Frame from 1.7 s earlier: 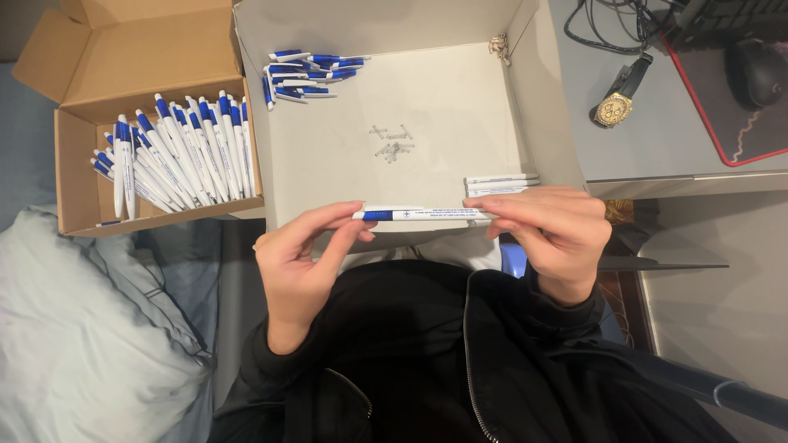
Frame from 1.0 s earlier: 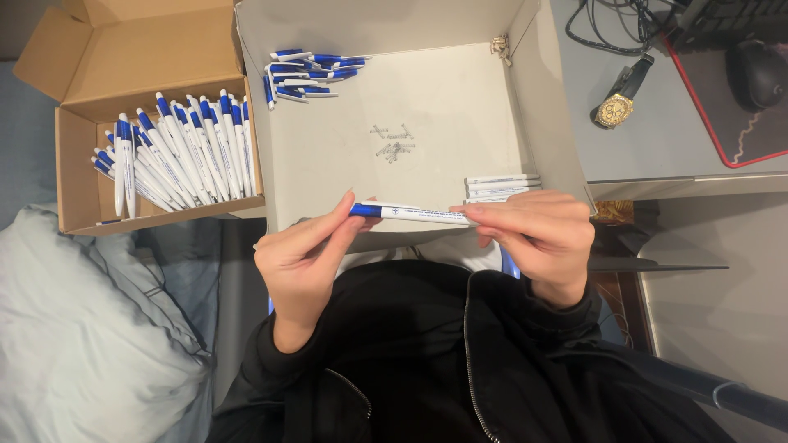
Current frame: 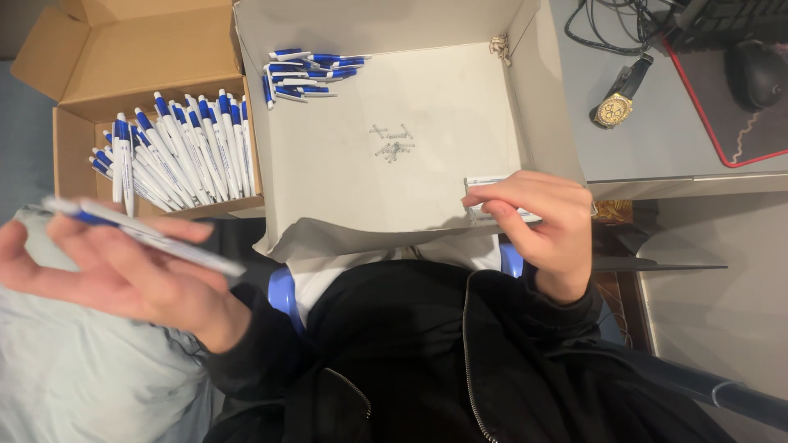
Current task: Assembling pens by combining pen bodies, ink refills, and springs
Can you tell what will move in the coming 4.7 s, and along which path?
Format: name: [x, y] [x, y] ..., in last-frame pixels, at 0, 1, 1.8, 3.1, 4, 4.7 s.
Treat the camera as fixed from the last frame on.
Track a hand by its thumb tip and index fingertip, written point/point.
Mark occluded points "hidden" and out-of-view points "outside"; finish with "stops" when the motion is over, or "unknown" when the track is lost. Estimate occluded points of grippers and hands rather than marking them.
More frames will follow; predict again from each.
white and blue assembled pen: [145, 235] [211, 138] [169, 127] [150, 153] [152, 161] [152, 161]
left hand: [92, 224]/[18, 233] [210, 149]/[213, 123] [173, 140]/[180, 127] [156, 161]/[150, 143] [324, 180]/[321, 173] [346, 242]/[344, 215]
right hand: [487, 191]/[472, 195] [475, 199]/[461, 212] [473, 204]/[464, 209] [475, 197]/[458, 193] [511, 170]/[479, 180] [490, 167]/[478, 172]

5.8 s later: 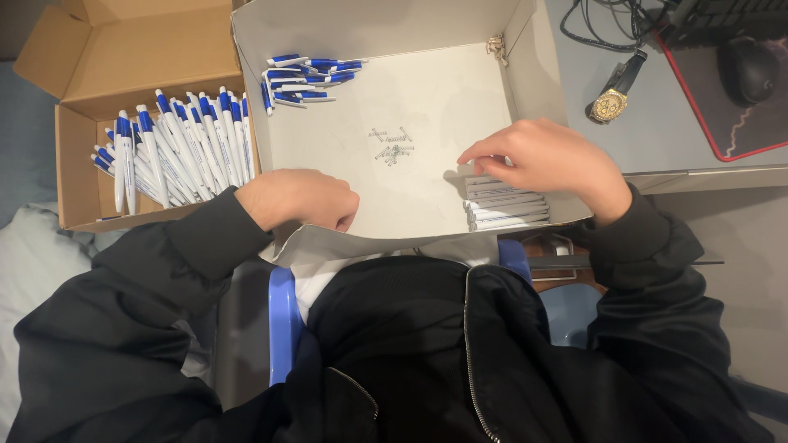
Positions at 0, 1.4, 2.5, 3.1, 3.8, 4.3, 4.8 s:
thin white ink refill: hidden [444, 151] [479, 156] [481, 161] stops
left hand: [320, 234]/[322, 237] [420, 159]/[414, 145] [365, 124]/[373, 117] [352, 125]/[347, 128] [384, 149]/[392, 136] [384, 149]/[387, 140] [387, 148]/[386, 141]
right hand: [488, 162]/[471, 170] [477, 149]/[444, 142] [476, 148]/[490, 166] [473, 154]/[499, 162] [482, 160]/[483, 170] stops

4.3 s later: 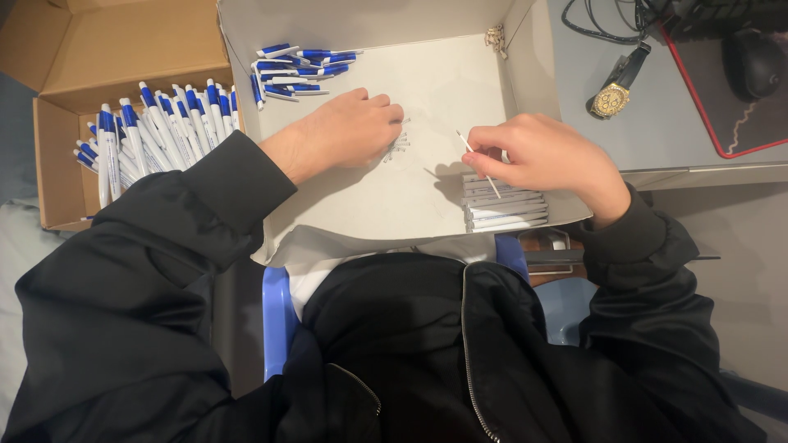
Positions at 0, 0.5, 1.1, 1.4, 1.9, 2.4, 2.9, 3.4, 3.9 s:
left hand: [380, 144]/[383, 135] [383, 143]/[382, 136] [392, 146]/[385, 137] [389, 138]/[379, 130] [393, 115]/[387, 117] [418, 130]/[413, 139] [444, 158]/[429, 162] [443, 161]/[431, 172] [450, 153]/[429, 164]
right hand: [478, 159]/[484, 169] [477, 159]/[482, 169] [477, 159]/[484, 169] [478, 160]/[482, 170] [470, 154]/[471, 170] [466, 162]/[467, 176] [474, 168]/[456, 175] [472, 172]/[472, 185] [475, 172]/[474, 180]

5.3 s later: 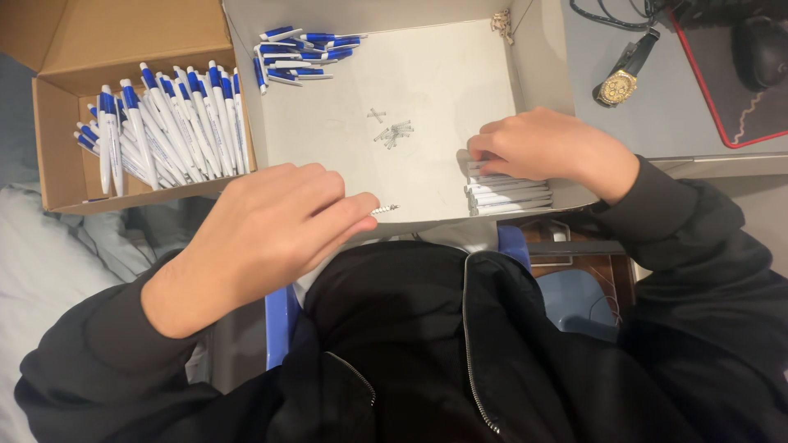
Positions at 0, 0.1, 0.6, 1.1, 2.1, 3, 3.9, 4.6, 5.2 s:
thin white ink refill: [357, 218] [353, 215] [347, 203] [363, 214] [405, 214] hidden hidden hidden hidden
small metal spring: [382, 210] [379, 208] [371, 195] [387, 207] [419, 211] hidden hidden hidden hidden
white pen barrel: [502, 170] [501, 170] [503, 148] [487, 186] [463, 210] [435, 196] [426, 183] [418, 181] [402, 164]
left hand: [371, 214]/[352, 209] [367, 212]/[348, 207] [360, 199]/[346, 194] [369, 211]/[362, 204] [421, 211]/[405, 205] [389, 200]/[375, 197] [387, 188]/[370, 186] [386, 185]/[370, 185] [383, 162]/[363, 163]
right hand: [485, 170]/[488, 162] [486, 169]/[487, 161] [485, 153]/[488, 148] [473, 187]/[454, 170] [445, 218]/[450, 199] [485, 302]/[473, 299] [501, 300]/[491, 305] [521, 307]/[501, 315] [509, 280]/[491, 273]

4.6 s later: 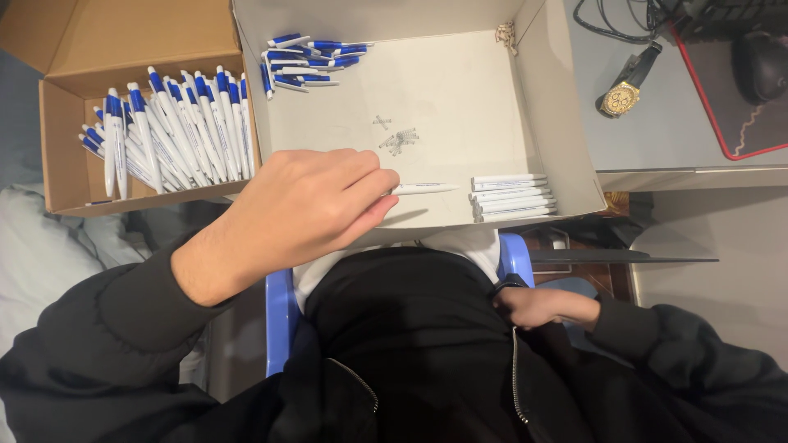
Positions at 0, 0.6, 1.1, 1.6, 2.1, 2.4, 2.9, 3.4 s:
white pen barrel: [422, 188] [406, 171] [396, 161] hidden hidden hidden hidden hidden
left hand: [390, 192]/[374, 192] [387, 169]/[367, 170] [385, 156]/[365, 151] [385, 155]/[375, 164] [394, 164]/[394, 162] [379, 165]/[391, 171] [376, 181]/[382, 198] [380, 165]/[383, 177]
right hand: [521, 315]/[501, 323] [510, 288]/[492, 281] [575, 191]/[543, 191] [514, 35]/[530, 51] [539, 37]/[530, 58] [549, 39]/[528, 62] [541, 51]/[527, 67] [542, 50]/[527, 69]

